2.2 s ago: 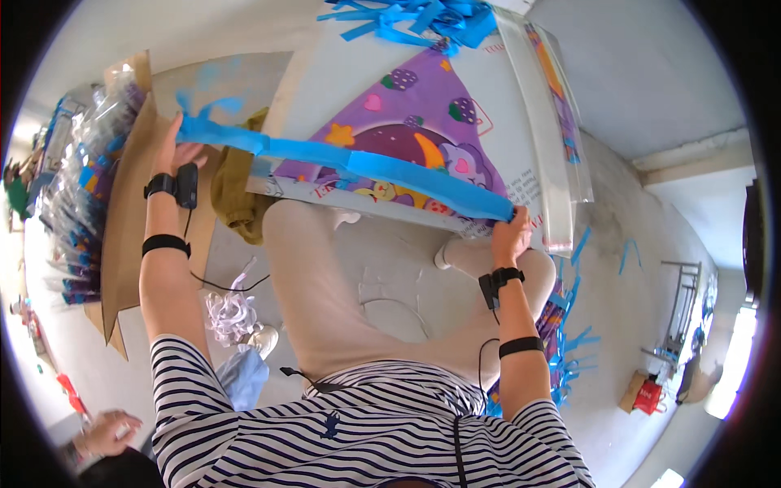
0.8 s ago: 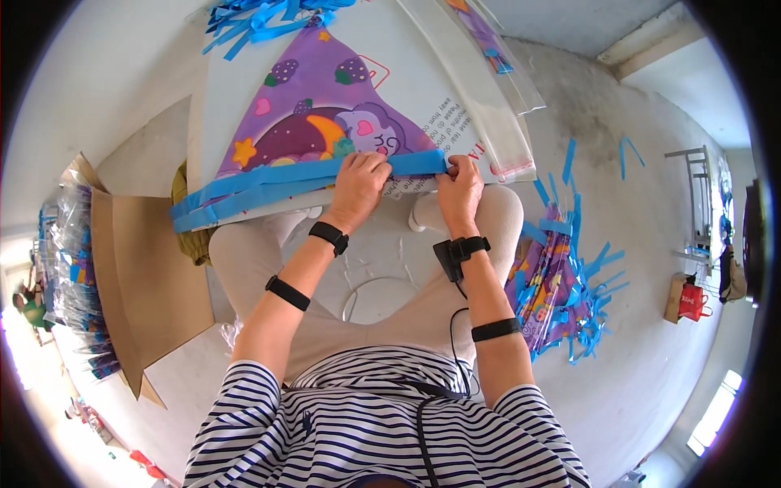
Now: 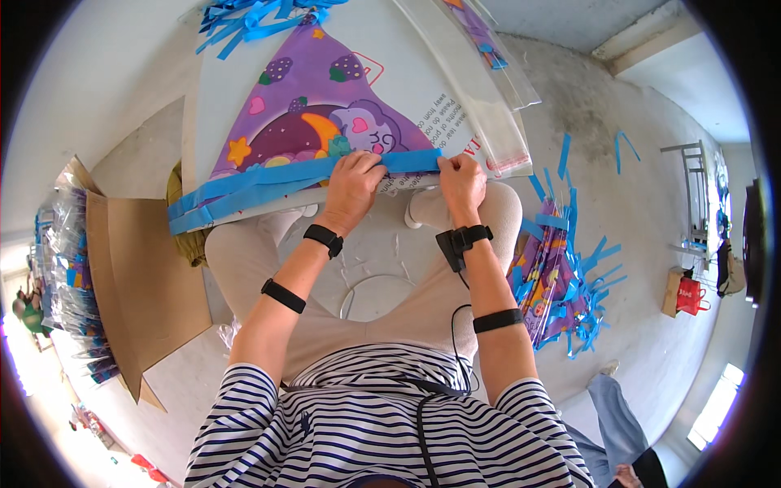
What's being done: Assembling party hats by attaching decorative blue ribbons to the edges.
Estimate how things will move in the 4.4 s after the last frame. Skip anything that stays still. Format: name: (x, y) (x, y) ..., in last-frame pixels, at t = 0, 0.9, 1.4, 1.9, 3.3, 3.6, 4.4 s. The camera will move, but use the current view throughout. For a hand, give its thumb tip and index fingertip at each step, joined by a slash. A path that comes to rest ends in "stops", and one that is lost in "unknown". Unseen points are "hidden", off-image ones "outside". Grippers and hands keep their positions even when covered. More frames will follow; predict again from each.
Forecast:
long blue ribbon strips: (293, 176) (268, 184) (256, 191) (256, 192) (259, 186) (280, 178) (291, 178)
left hand: (376, 176)/(382, 169) (352, 185)/(356, 172) (178, 222)/(183, 225) (178, 201)/(178, 213) (171, 201)/(162, 208) (269, 219)/(247, 193) (321, 228)/(301, 180)
right hand: (438, 162)/(446, 168) (364, 142)/(368, 138) (370, 149)/(370, 146) (371, 151)/(373, 149) (359, 161)/(361, 154) (369, 159)/(372, 152) (358, 160)/(362, 152)

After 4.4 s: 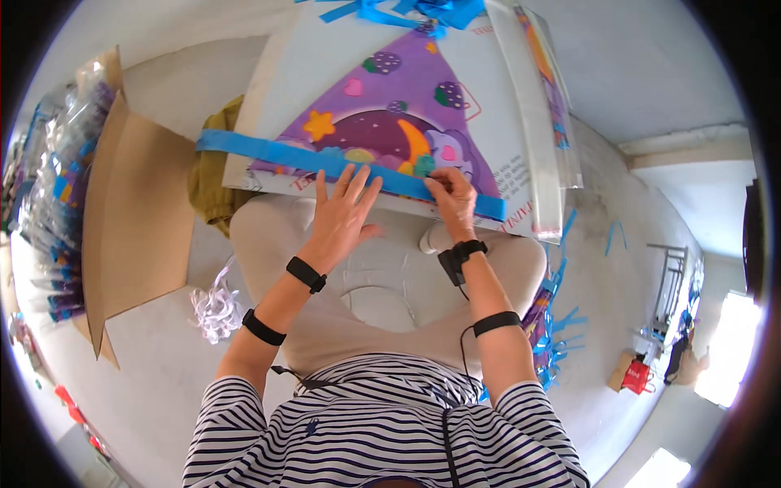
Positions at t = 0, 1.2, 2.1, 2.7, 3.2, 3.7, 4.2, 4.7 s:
long blue ribbon strips: (360, 172) (332, 163) (207, 110) (318, 145) (282, 157) (286, 151) (405, 119) (443, 186)
left hand: (374, 231)/(376, 180) (385, 225)/(384, 180) (406, 214)/(396, 179) (398, 225)/(391, 181) (399, 227)/(391, 183) (397, 227)/(391, 182) (385, 225)/(384, 182) (382, 223)/(380, 180)
right hand: (429, 181)/(434, 176) (438, 171)/(458, 151) (231, 106)/(233, 91) outside outside unknown

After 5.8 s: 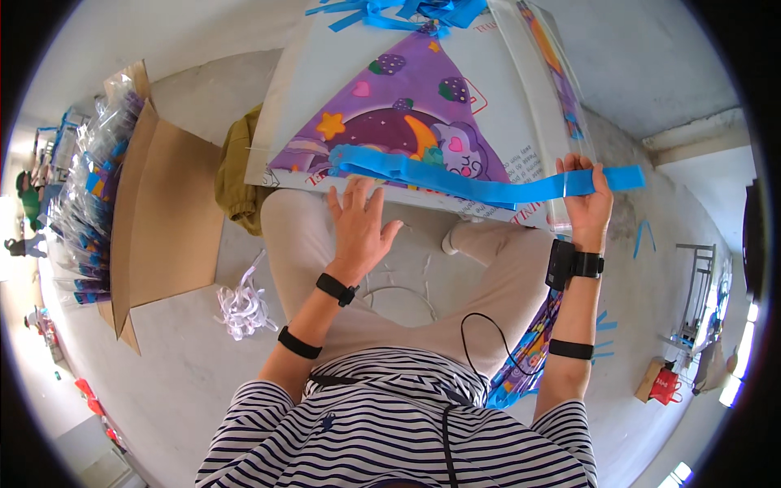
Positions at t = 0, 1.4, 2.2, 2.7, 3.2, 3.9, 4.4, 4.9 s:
long blue ribbon strips: (458, 184) (432, 173) stops
left hand: (397, 225)/(381, 183) (421, 157)/(412, 153) (390, 165)/(390, 156) (387, 164)/(385, 154) (378, 164)/(377, 155) (375, 162)/(371, 154) (363, 164)/(358, 149) (359, 165)/(354, 143)
right hand: (599, 163)/(582, 159) (456, 176)/(458, 168) (490, 214)/(491, 194) (493, 219)/(493, 199) (488, 220)/(488, 202) (489, 219)/(493, 199) (490, 219)/(491, 200) (483, 220)/(485, 200)

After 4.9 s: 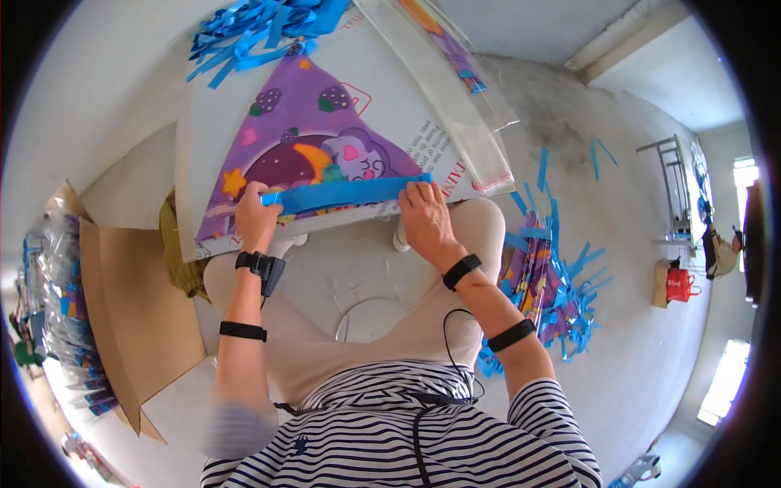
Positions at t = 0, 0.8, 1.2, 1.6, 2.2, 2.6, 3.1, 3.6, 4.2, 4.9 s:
long blue ribbon strips: (344, 193) (337, 195) (332, 195) (348, 193) (338, 195) (331, 194) (328, 194) (330, 194) (330, 193) (323, 195)
left hand: (276, 206)/(264, 188) (266, 205)/(259, 195) (266, 207)/(257, 197) (277, 210)/(284, 200) (294, 225)/(287, 209) (297, 227)/(287, 215) (293, 219)/(286, 215) (292, 218)/(285, 211) (282, 210)/(276, 200) (262, 203)/(246, 195)
right hand: (410, 213)/(405, 193) (404, 213)/(400, 192) (405, 217)/(399, 192) (400, 215)/(394, 193) (407, 206)/(399, 189) (411, 204)/(400, 188) (402, 210)/(397, 186) (407, 190)/(402, 189) stops

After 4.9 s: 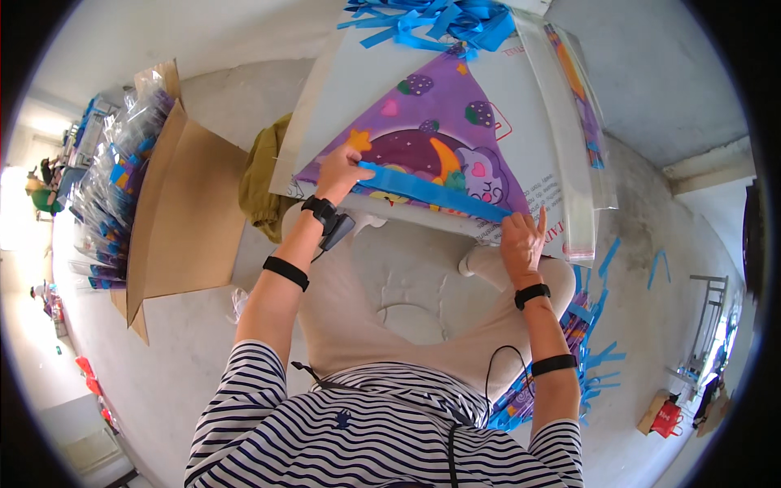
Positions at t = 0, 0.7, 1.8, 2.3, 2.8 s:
long blue ribbon strips: (433, 194) (433, 195) (434, 196) (439, 200) (449, 203)
left hand: (371, 174)/(358, 159) (359, 176)/(353, 167) (371, 198)/(369, 184) (380, 186)/(373, 181) (373, 189)/(389, 179)
right hand: (510, 227)/(507, 229) (509, 227)/(506, 229) (511, 226)/(507, 225) (505, 235)/(507, 228) (471, 243)/(499, 217)

